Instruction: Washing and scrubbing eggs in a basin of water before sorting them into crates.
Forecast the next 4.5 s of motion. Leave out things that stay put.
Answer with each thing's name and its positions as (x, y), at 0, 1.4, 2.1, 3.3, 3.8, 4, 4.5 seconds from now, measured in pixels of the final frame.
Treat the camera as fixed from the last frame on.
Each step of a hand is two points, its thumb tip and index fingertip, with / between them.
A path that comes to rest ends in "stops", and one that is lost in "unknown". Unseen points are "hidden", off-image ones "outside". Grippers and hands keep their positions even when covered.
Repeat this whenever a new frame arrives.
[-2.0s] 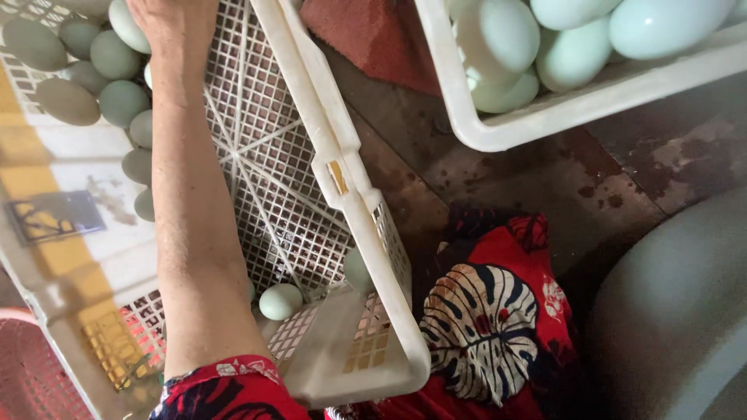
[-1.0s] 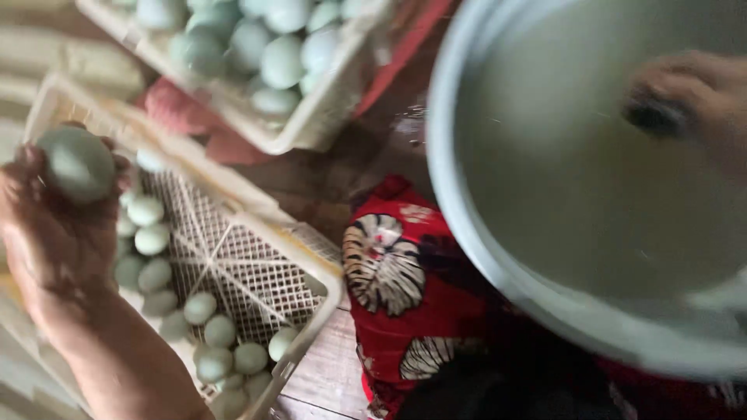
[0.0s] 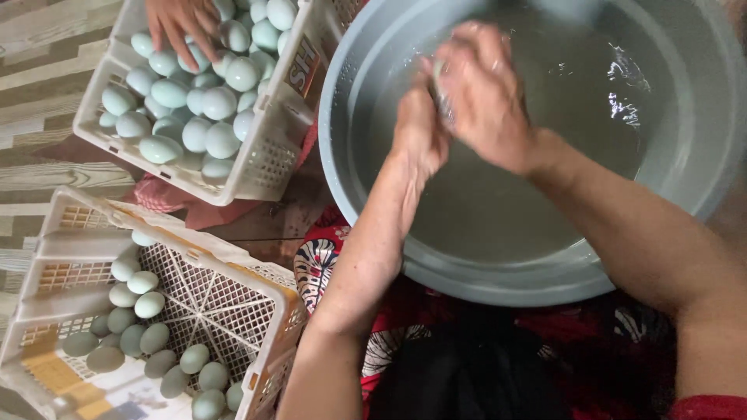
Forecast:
pale blue-green egg: (440, 91) (446, 114) (442, 114) (453, 104) (447, 114) (443, 118) (444, 106)
dark steel wool scrubber: hidden hidden hidden hidden (454, 95) (458, 99) (487, 121)
left hand: (426, 70)/(462, 74) (425, 81)/(454, 89) (418, 86)/(451, 92) (426, 74)/(458, 75) (424, 78)/(453, 93) (425, 79)/(449, 90) (410, 70)/(452, 88)
right hand: (442, 80)/(440, 56) (446, 79)/(436, 72) (437, 97)/(431, 77) (492, 93)/(494, 84) (450, 83)/(442, 78) (444, 93)/(439, 70) (493, 115)/(493, 113)

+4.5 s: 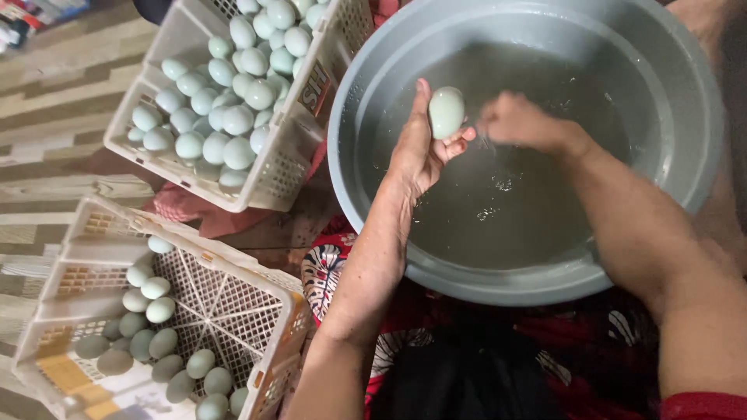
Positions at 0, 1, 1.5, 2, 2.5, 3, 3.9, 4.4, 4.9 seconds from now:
dark steel wool scrubber: (484, 132) (468, 104) (457, 85) (487, 94) (440, 97) (438, 95) (450, 101) hidden hidden
left hand: (416, 79)/(453, 98) (428, 91)/(456, 105) (429, 93)/(459, 113) (401, 83)/(440, 102) (419, 89)/(448, 106) (417, 95)/(446, 99) (430, 93)/(454, 103) (413, 78)/(452, 100) (425, 98)/(453, 117)
right hand: (491, 126)/(491, 125) (452, 86)/(446, 70) (450, 94)/(446, 78) (480, 98)/(478, 86) (438, 99)/(432, 76) (434, 105)/(429, 81) (455, 89)/(445, 85) (494, 129)/(502, 132) (442, 94)/(438, 83)

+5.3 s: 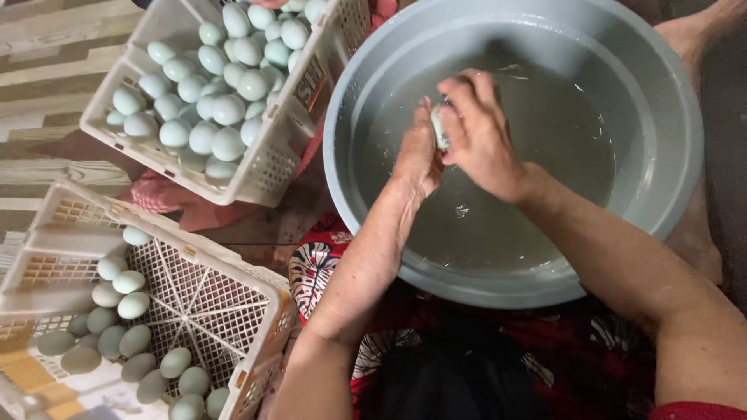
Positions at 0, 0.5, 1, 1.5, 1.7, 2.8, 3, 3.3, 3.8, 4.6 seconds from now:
pale blue-green egg: (440, 126) (450, 131) (442, 123) (437, 124) (442, 129) (443, 135) (438, 129) (442, 115) (451, 136) (458, 135)
dark steel wool scrubber: hidden (476, 98) (456, 115) (446, 110) (442, 108) (455, 102) (457, 106) (461, 111) (466, 120) (462, 107)
left hand: (424, 102)/(451, 113) (425, 99)/(455, 115) (424, 96)/(446, 110) (421, 102)/(442, 112) (426, 106)/(445, 119) (431, 102)/(448, 114) (428, 100)/(449, 108) (416, 87)/(449, 104) (435, 103)/(456, 109) (442, 101)/(462, 116)
right hand: (446, 108)/(442, 88) (477, 99)/(474, 88) (452, 107)/(448, 88) (441, 102)/(435, 87) (446, 94)/(439, 96) (442, 101)/(438, 85) (441, 104)/(439, 85) (506, 130)/(504, 127) (456, 96)/(445, 102) (462, 100)/(452, 105)

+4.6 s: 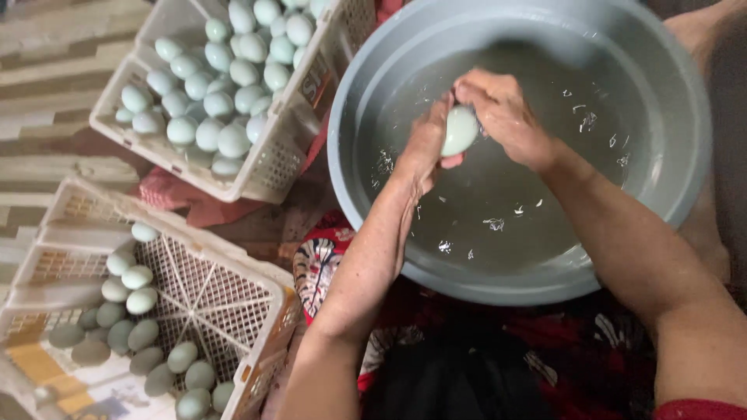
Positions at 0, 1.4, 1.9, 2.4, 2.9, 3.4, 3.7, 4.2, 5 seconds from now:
pale blue-green egg: (459, 129) (442, 130) (450, 121) (437, 119) (441, 123) (447, 120) (443, 116) (442, 121) (445, 123)
dark steel wool scrubber: (462, 100) hidden hidden (444, 122) (448, 91) (463, 90) (505, 117) (525, 79) (522, 104)
left hand: (443, 95)/(463, 110) (424, 98)/(452, 115) (423, 79)/(459, 97) (420, 91)/(447, 108) (426, 91)/(443, 109) (430, 93)/(444, 101) (431, 88)/(436, 83) (436, 97)/(447, 102) (441, 94)/(459, 101)
right hand: (462, 94)/(452, 99) (444, 98)/(440, 85) (488, 107)/(489, 97) (443, 97)/(436, 91) (442, 99)/(440, 79) (452, 90)/(448, 77) (499, 126)/(500, 119) (513, 83)/(507, 80) (518, 107)/(517, 114)

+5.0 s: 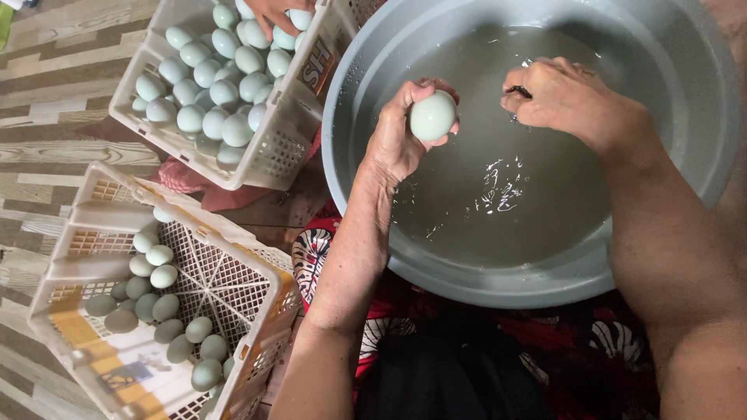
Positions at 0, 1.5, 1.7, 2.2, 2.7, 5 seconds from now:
pale blue-green egg: (432, 117) (198, 86) (214, 95) (223, 93) (226, 91) hidden
dark steel wool scrubber: (519, 94) (504, 133) (486, 137) (475, 146) (473, 151) hidden
left hand: (427, 86)/(448, 92) (212, 86)/(190, 70) (230, 99)/(203, 82) (237, 101)/(211, 79) (238, 99)/(215, 75) (201, 310)/(181, 307)
right hand: (514, 98)/(515, 106) (499, 134)/(500, 138) (476, 136)/(486, 147) (470, 148)/(473, 151) (470, 152)/(475, 157) unknown

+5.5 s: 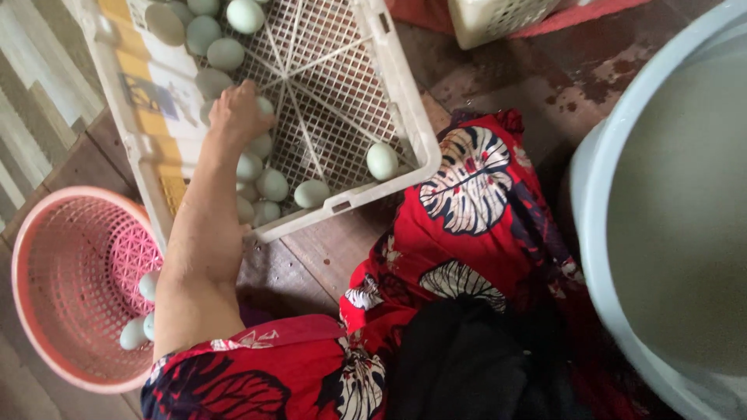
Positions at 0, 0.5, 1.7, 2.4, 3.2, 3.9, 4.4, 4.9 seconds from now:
pale blue-green egg: (259, 111) (301, 52) outside outside outside outside outside outside
left hand: (270, 117)/(254, 95) (252, 37)/(267, 16) outside outside outside outside outside outside

